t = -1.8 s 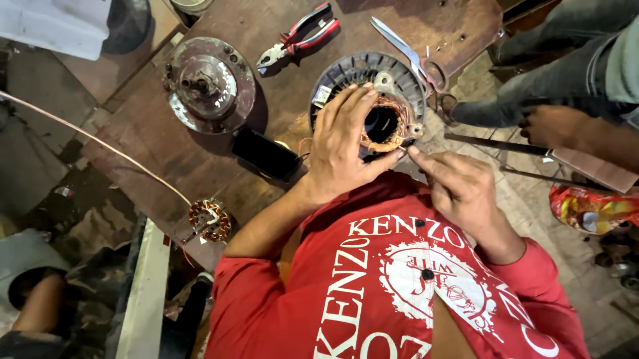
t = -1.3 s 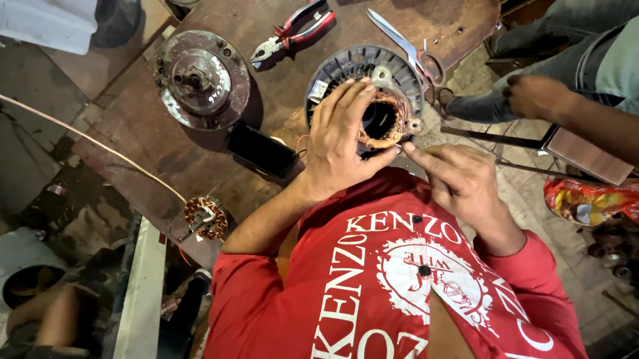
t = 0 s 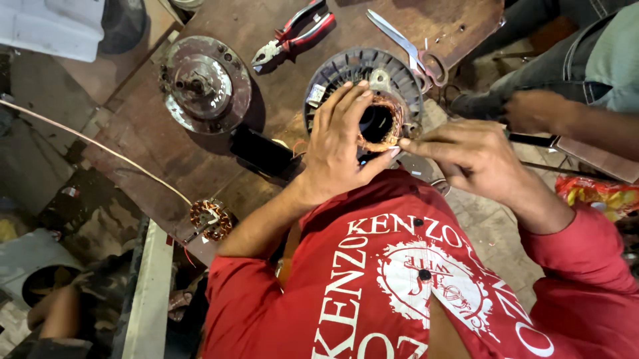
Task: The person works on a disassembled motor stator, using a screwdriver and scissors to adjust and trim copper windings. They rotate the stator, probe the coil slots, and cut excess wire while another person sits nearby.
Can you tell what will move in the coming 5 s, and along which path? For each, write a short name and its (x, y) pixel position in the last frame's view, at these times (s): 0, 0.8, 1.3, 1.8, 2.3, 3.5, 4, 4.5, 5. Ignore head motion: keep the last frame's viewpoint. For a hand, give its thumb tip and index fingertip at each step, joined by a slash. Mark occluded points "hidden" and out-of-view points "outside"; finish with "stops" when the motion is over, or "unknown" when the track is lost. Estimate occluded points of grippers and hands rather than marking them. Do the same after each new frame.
copper-wound motor stator: (377, 122) (383, 124) (390, 123) (391, 121) (392, 116) (399, 121) (397, 122) (397, 122) (397, 129)
green-handled screwdriver: (454, 152) (468, 140) (471, 149) (469, 153) (472, 174) (475, 157) (476, 159) (472, 139) (466, 138)
left hand: (393, 150)/(365, 93) (389, 148)/(395, 100) (387, 140)/(414, 109) (395, 149)/(411, 100) (394, 133)/(413, 91) (387, 145)/(416, 99) (386, 142)/(411, 100) (385, 142)/(412, 99) (398, 147)/(413, 102)
right hand: (438, 153)/(406, 145) (444, 167)/(406, 143) (434, 171)/(422, 155) (430, 172)/(411, 148) (420, 170)/(439, 166) (430, 150)/(413, 141) (432, 152)/(419, 142) (419, 157)/(409, 145) (420, 178)/(415, 153)

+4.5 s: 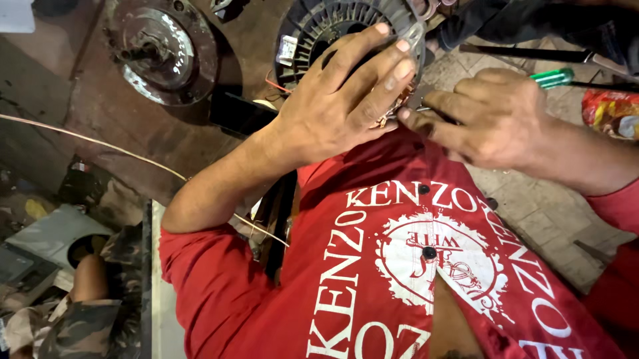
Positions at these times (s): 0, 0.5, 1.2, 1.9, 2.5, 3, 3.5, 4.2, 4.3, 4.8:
copper-wound motor stator: (384, 92) (385, 103) (368, 112) (377, 105) (378, 102) (378, 93) (374, 92) (370, 96) stops
green-handled screwdriver: (484, 97) (475, 101) (447, 149) (451, 152) (454, 146) (453, 144) (450, 142) (443, 144) (448, 142) (453, 133)
left hand: (376, 112)/(396, 69) (391, 118)/(398, 73) (397, 120)/(323, 113) (398, 109)/(336, 137) (400, 98)/(341, 131) (399, 92)/(343, 114) (396, 94)/(337, 111) (390, 98)/(333, 111) (392, 100)/(329, 116) (394, 94)/(330, 114)
right hand: (418, 125)/(405, 112) (419, 155)/(412, 124) (447, 155)/(411, 124) (449, 157)/(416, 125) (451, 159)/(416, 117) (440, 141)/(418, 108) (442, 143)/(414, 104) (427, 136)/(411, 104) (432, 138)/(411, 110) (445, 143)/(411, 110)

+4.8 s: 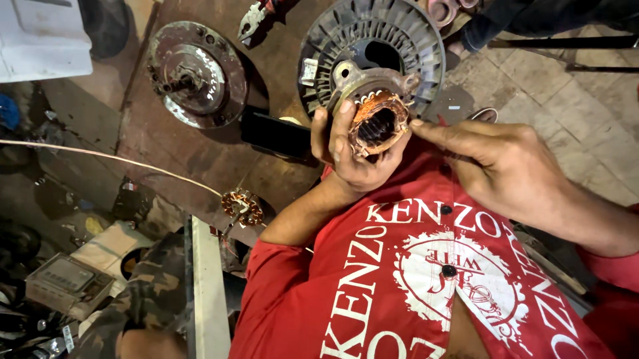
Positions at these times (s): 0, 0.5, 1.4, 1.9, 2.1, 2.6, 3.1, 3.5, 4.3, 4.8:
copper-wound motor stator: (376, 118) (377, 117) (378, 109) (375, 111) (375, 108) (372, 112) (375, 116) (368, 104) (364, 114) (353, 113)
green-handled screwdriver: (464, 148) (463, 148) (461, 138) (467, 141) (463, 141) (459, 145) (467, 144) (451, 136) (476, 138) (436, 142)
left hand: (405, 110)/(337, 140) (410, 118)/(340, 146) (410, 122)/(354, 119) (406, 120)/(354, 123) (406, 120)/(350, 119) (411, 119)/(343, 123) (407, 119)/(347, 126) (402, 116)/(343, 116) (398, 118)/(336, 123) (388, 118)/(330, 126)
right hand: (458, 156)/(420, 127) (469, 159)/(427, 130) (445, 144)/(417, 113) (467, 141)/(422, 124) (441, 139)/(415, 111) (455, 147)/(418, 123) (467, 152)/(427, 128) (436, 144)/(411, 109) (453, 155)/(418, 123) (423, 147)/(400, 112)

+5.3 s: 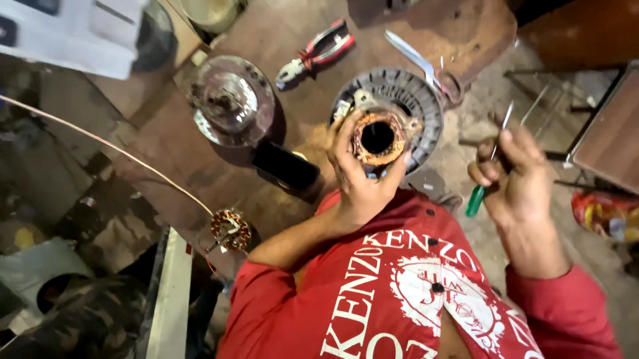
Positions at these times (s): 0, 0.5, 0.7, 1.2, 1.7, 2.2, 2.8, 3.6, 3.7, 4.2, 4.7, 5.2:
copper-wound motor stator: (378, 135) (386, 131) (386, 130) (400, 127) (416, 126) (413, 124) (419, 126) (416, 126) (416, 124) (415, 125) (414, 127) (412, 131)
green-handled screwdriver: (490, 162) (464, 176) (466, 177) (472, 168) (510, 151) (512, 133) (484, 167) (509, 150) (508, 149) (485, 171) (488, 166) (499, 156)
left hand: (407, 152)/(352, 119) (397, 170)/(394, 88) (402, 160)/(399, 98) (424, 147)/(402, 82) (435, 148)/(419, 87) (435, 144)/(414, 85) (436, 143)/(422, 87) (434, 145)/(421, 84) (433, 146)/(419, 85) (431, 139)/(414, 86) (432, 143)/(418, 87) (432, 145)/(417, 88)
right hand: (506, 134)/(499, 128) (467, 167)/(453, 162) (470, 166)/(453, 151) (468, 167)/(468, 137) (509, 169)/(467, 129) (529, 166)/(482, 135) (475, 179)/(454, 137) (515, 178)/(475, 132) (517, 166)/(475, 130) (476, 174)/(456, 136) (485, 173)/(465, 135) (497, 168)/(453, 130)

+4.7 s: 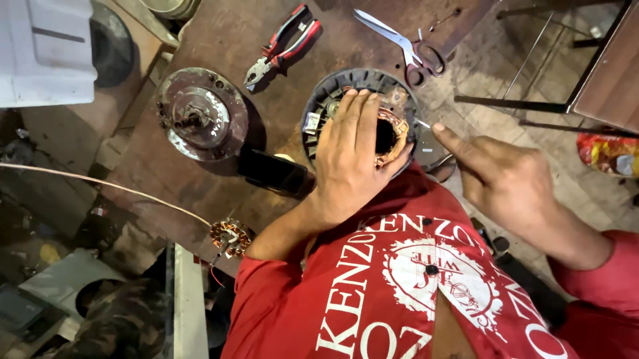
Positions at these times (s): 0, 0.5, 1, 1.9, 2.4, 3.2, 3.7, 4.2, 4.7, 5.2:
copper-wound motor stator: (382, 135) (381, 139) (372, 134) (372, 135) (371, 129) (373, 135) (374, 132) (371, 122) (372, 121) (379, 133)
green-handled screwdriver: (469, 155) (478, 143) (454, 161) (437, 155) (454, 142) (466, 151) (464, 149) (440, 149) (424, 145) (554, 105)
left hand: (406, 145)/(374, 95) (406, 147)/(373, 98) (397, 142)/(361, 96) (396, 147)/(361, 98) (397, 144)/(361, 91) (397, 146)/(365, 95) (397, 146)/(366, 93) (397, 126)/(360, 78) (392, 136)/(361, 84) (402, 140)/(372, 87)
right hand: (469, 161)/(438, 129) (478, 156)/(425, 125) (446, 180)/(415, 130) (433, 164)/(407, 130) (456, 188)/(426, 127) (475, 169)/(427, 130) (478, 157)/(427, 130) (428, 163)/(410, 118) (417, 153)/(399, 116) (530, 96)/(549, 65)

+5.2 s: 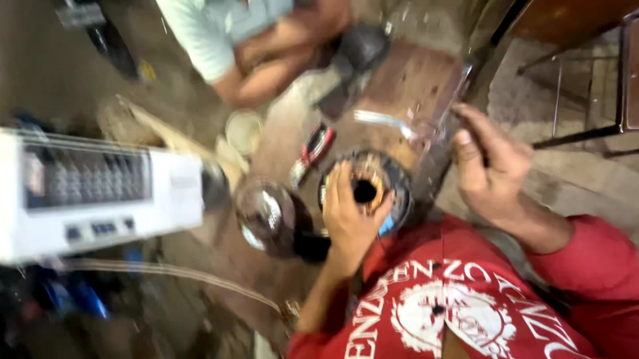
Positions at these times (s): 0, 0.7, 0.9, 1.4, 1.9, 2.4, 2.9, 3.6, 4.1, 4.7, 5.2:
copper-wound motor stator: (365, 189) (365, 186) (365, 179) (365, 180) (368, 177) (357, 181) (359, 175) (363, 176) (360, 178) stops
green-handled screwdriver: (477, 135) (444, 165) (453, 161) (416, 170) (423, 171) (390, 169) (396, 164) (410, 163) (392, 149) (404, 139) (390, 144)
left hand: (390, 190)/(346, 161) (375, 167)/(371, 160) (365, 173)/(362, 167) (364, 183)/(358, 176) (360, 183)/(355, 175) (370, 187)/(359, 169) (366, 173)/(364, 161) (367, 176)/(365, 166) (365, 177)/(363, 168) (363, 175)/(359, 167) (361, 176)/(352, 166)
right hand: (456, 134)/(457, 110) (435, 166)/(423, 152) (443, 161)/(434, 146) (409, 176)/(390, 155) (402, 172)/(394, 154) (373, 178)/(369, 168) (378, 171)/(376, 162) (386, 167)/(374, 154) (382, 169)/(378, 156) (376, 163)/(368, 156) (374, 162)/(371, 155)

